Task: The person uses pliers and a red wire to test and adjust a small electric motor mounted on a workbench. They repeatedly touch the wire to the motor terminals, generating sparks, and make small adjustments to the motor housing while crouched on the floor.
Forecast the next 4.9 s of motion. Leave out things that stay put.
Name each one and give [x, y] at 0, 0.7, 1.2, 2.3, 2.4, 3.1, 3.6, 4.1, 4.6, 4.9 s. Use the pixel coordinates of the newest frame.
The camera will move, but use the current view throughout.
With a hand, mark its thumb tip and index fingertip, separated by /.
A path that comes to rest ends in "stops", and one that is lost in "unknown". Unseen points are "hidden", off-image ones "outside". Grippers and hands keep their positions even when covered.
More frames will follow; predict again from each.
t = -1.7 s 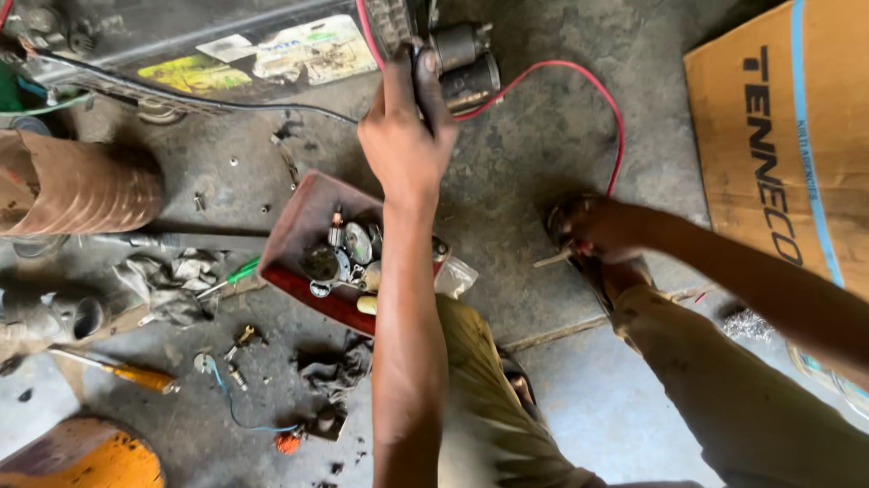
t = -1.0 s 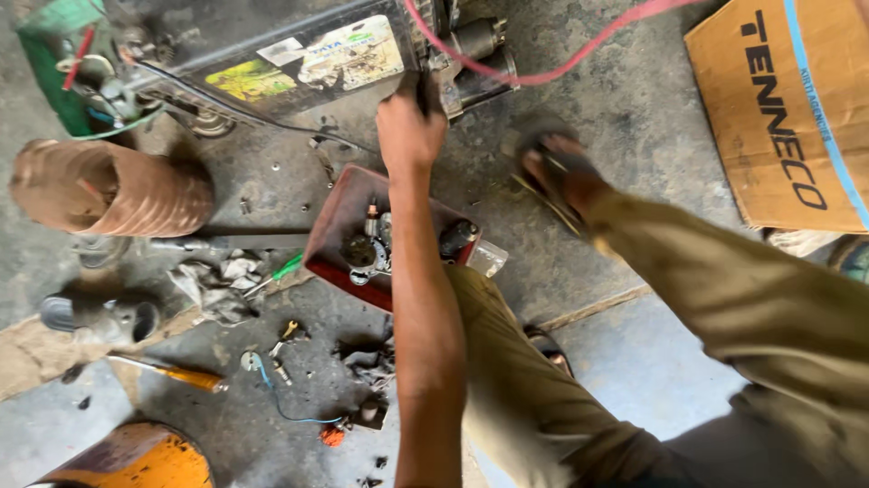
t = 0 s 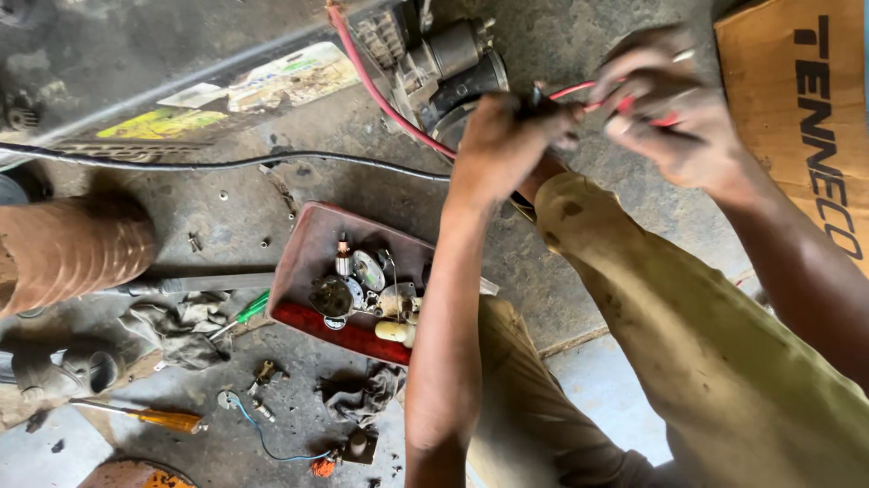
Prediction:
red-handled pliers: [638, 108] [625, 138] [626, 149] [611, 157] [610, 159] [610, 165] [611, 172] [606, 174] [679, 88] [639, 86]
red wire: [570, 91] [591, 73] [603, 74] [601, 77] [598, 77] [615, 79] [592, 72] [648, 101] [548, 64] [539, 73]
black cable: [258, 160] [245, 155] [252, 148] [254, 149] [255, 150] [262, 143] [273, 133] [281, 127] [240, 157] [167, 169]
left hand: [566, 108]/[575, 118] [577, 80]/[571, 92] [582, 102]/[575, 107] [575, 133]/[556, 88] [574, 132]/[550, 82] [574, 88]/[561, 82] [611, 140]/[570, 126] [606, 129]/[553, 125] [535, 120]/[530, 98] [450, 189]/[455, 155]
right hand: [611, 127]/[616, 129] [616, 169]/[623, 173] [626, 181]/[615, 169] [611, 199]/[626, 179] [612, 195]/[632, 182] [608, 190]/[618, 183] [635, 211]/[629, 184] [602, 197]/[622, 197] [633, 105]/[640, 125] [626, 48]/[628, 61]

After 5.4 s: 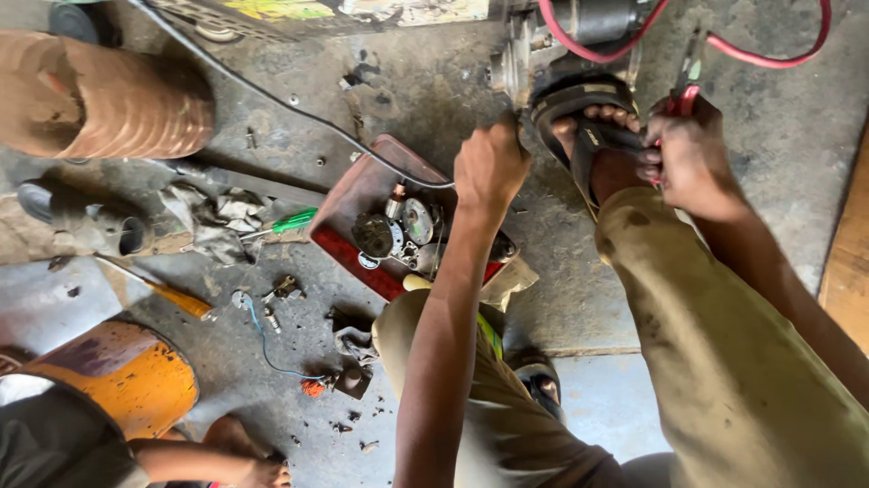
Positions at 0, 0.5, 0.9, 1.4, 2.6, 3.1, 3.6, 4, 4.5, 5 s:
red-handled pliers: [686, 92] [653, 111] [649, 95] [641, 92] [641, 85] [680, 63] [690, 59] [697, 53] [672, 76] [686, 69]
red wire: [645, 27] [630, 39] [602, 52] [599, 51] [606, 50] [636, 37] outside outside outside outside
black cable: [285, 106] [278, 110] [270, 113] [259, 114] [267, 109] [341, 112] [354, 110] [361, 106] [306, 104] [297, 99]
left hand: [516, 137]/[513, 124] [511, 129]/[503, 127] [500, 131]/[490, 123] [493, 127]/[481, 137] [498, 132]/[492, 130] [531, 117]/[527, 116] [538, 107]/[535, 105] [549, 104]/[548, 103] [527, 117]/[527, 124] [521, 110]/[521, 118]
right hand: [639, 136]/[638, 129] [641, 179]/[627, 167] [622, 127]/[624, 133] [615, 175]/[602, 136] [621, 122]/[624, 125] [661, 116]/[672, 99] [673, 110]/[679, 92] [678, 105]/[687, 87] [661, 115]/[666, 106] [669, 117]/[670, 104]

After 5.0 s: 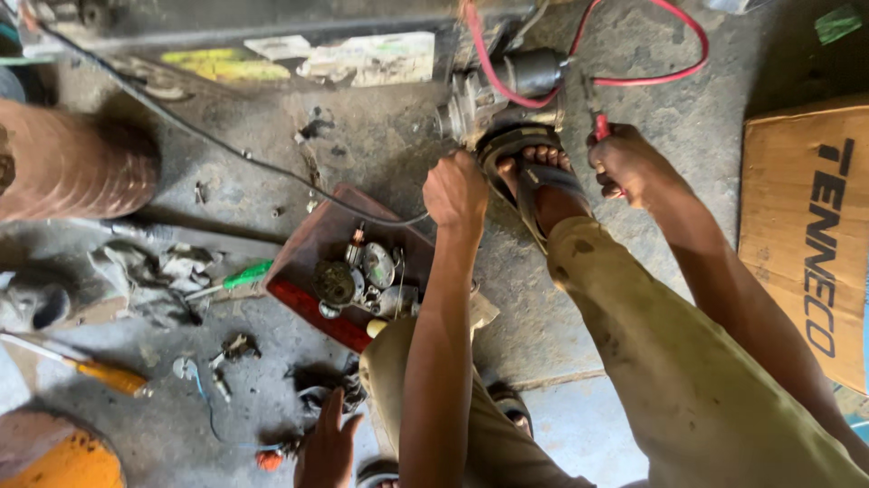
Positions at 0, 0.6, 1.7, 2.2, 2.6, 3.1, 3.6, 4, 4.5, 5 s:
red-handled pliers: [599, 122] [620, 117] [586, 122] [584, 115] [588, 112] [590, 109] [604, 110] [601, 103] [598, 104] [618, 126]
red wire: [581, 27] [602, 23] [585, 17] stops
black cable: [244, 156] [314, 160] [235, 148] [233, 148] [233, 146] [229, 145] [234, 144] [243, 147] stops
left hand: [464, 159]/[465, 167] [487, 149]/[488, 151] [461, 159]/[460, 168] [460, 159]/[460, 168] [461, 160]/[462, 166] [467, 160]/[466, 167] stops
right hand: [591, 162]/[590, 150] [605, 162]/[609, 144] [574, 165]/[573, 153] [575, 154]/[573, 145] [575, 147]/[576, 144] [579, 145]/[580, 128] [598, 155]/[593, 131] [590, 150]/[592, 134] [589, 152]/[591, 134] [609, 170]/[610, 149]

